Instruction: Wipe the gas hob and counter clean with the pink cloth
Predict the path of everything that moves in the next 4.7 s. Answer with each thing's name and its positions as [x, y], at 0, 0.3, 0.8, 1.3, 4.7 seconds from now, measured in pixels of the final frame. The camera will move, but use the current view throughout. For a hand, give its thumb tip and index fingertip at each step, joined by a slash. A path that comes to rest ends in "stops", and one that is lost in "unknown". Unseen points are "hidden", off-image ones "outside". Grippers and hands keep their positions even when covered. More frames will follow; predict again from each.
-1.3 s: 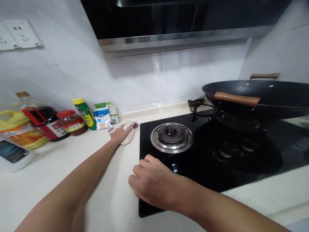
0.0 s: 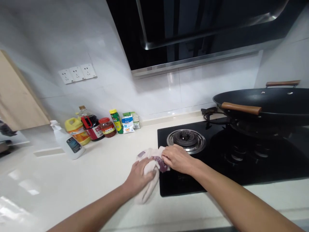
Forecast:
pink cloth with purple print: [151, 171] [155, 147] [142, 141] [128, 167] [190, 126]
left hand: [153, 171]/[153, 160] [158, 145]/[158, 142] [146, 136]/[140, 135] [132, 165]/[130, 158] [184, 185]/[176, 178]
right hand: [163, 157]/[166, 160] [163, 159]/[166, 162] [165, 157]/[168, 160] [165, 154]/[167, 158] [182, 127]/[185, 126]

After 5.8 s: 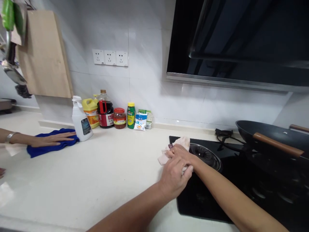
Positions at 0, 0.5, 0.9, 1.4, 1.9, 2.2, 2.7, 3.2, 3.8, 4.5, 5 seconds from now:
pink cloth with purple print: [175, 150] [172, 150] [189, 169] [229, 215] [219, 204] [233, 197] [224, 171] [221, 197] [176, 160] [199, 141] [215, 150]
left hand: [191, 168]/[193, 168] [191, 167]/[192, 170] [190, 165]/[192, 166] [196, 175]/[198, 177] [197, 182]/[198, 186] [198, 190]/[198, 188] [198, 191]/[199, 187] [207, 188]/[206, 188] [211, 208]/[205, 209] [209, 214]/[205, 204] [206, 206]/[208, 204]
right hand: [166, 152]/[174, 160] [167, 145]/[171, 144] unknown

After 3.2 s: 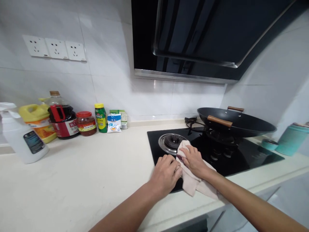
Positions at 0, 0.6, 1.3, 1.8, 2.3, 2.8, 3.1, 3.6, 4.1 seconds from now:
pink cloth with purple print: [192, 171] [155, 154] [173, 132] [186, 136] [193, 152] [195, 149] [197, 141] [193, 150] [216, 183]
left hand: [180, 168]/[180, 168] [185, 182]/[181, 184] [185, 187]/[181, 181] [181, 182]/[183, 180] [183, 180]/[183, 178] [182, 180]/[182, 179] [182, 179]/[182, 179] [182, 179]/[185, 173] [182, 177]/[183, 175]
right hand: [183, 157]/[180, 150] [150, 149]/[146, 144] [170, 130]/[166, 127] [182, 132]/[182, 128] [189, 145]/[191, 141] [195, 141]/[197, 139] [197, 134]/[201, 134] [189, 143]/[191, 140] [214, 169]/[208, 163]

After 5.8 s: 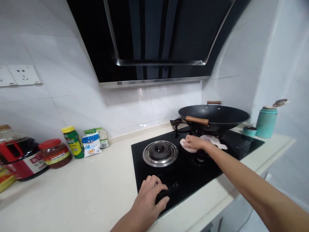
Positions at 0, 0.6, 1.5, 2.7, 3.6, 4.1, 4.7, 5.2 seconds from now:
pink cloth with purple print: hidden [183, 171] [136, 169] [145, 180] [138, 177] [131, 200] [141, 185] [141, 190]
left hand: [165, 197]/[168, 192] [162, 190]/[163, 177] [150, 179]/[151, 169] [143, 196]/[141, 168] [129, 181]/[129, 169] [130, 180]/[134, 172] [131, 182]/[135, 171] [141, 189]/[142, 173]

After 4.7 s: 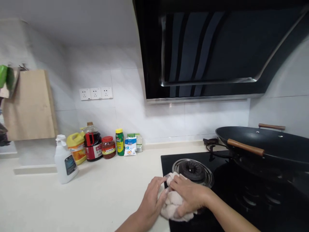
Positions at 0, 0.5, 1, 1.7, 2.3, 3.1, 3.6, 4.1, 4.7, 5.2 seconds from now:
pink cloth with purple print: [174, 198] [174, 203] [170, 188] [170, 188] [173, 185] [211, 190] [196, 213] [199, 218] stops
left hand: [166, 191]/[169, 181] [174, 202]/[175, 185] [173, 203]/[173, 184] [174, 202]/[174, 183] [171, 196]/[171, 180] [181, 214]/[181, 193] [187, 222]/[187, 196] outside/[190, 209] outside/[192, 210] outside/[196, 217]
right hand: [179, 219]/[170, 192] [176, 228]/[165, 196] [176, 219]/[163, 190] [176, 215]/[164, 192] [170, 197]/[170, 182] [201, 195]/[205, 182] outside/[184, 202] outside/[193, 212] outside/[196, 213] outside/[203, 214]

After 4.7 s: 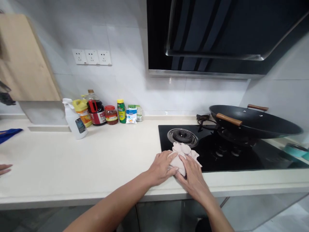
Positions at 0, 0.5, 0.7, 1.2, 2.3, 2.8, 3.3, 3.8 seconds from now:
pink cloth with purple print: [183, 159] [183, 159] [188, 161] [172, 143] [162, 160] [159, 150] [152, 127] [151, 129]
left hand: [179, 170]/[178, 154] [184, 173]/[180, 158] [190, 176]/[191, 156] [174, 145]/[172, 138] [161, 170]/[161, 163] [156, 155]/[157, 148] [155, 127]/[153, 124] [154, 132]/[152, 129]
right hand: [178, 171]/[180, 156] [186, 171]/[185, 157] [201, 162]/[199, 157] [193, 168]/[191, 164] [190, 172]/[188, 164] [189, 173]/[188, 166] unknown

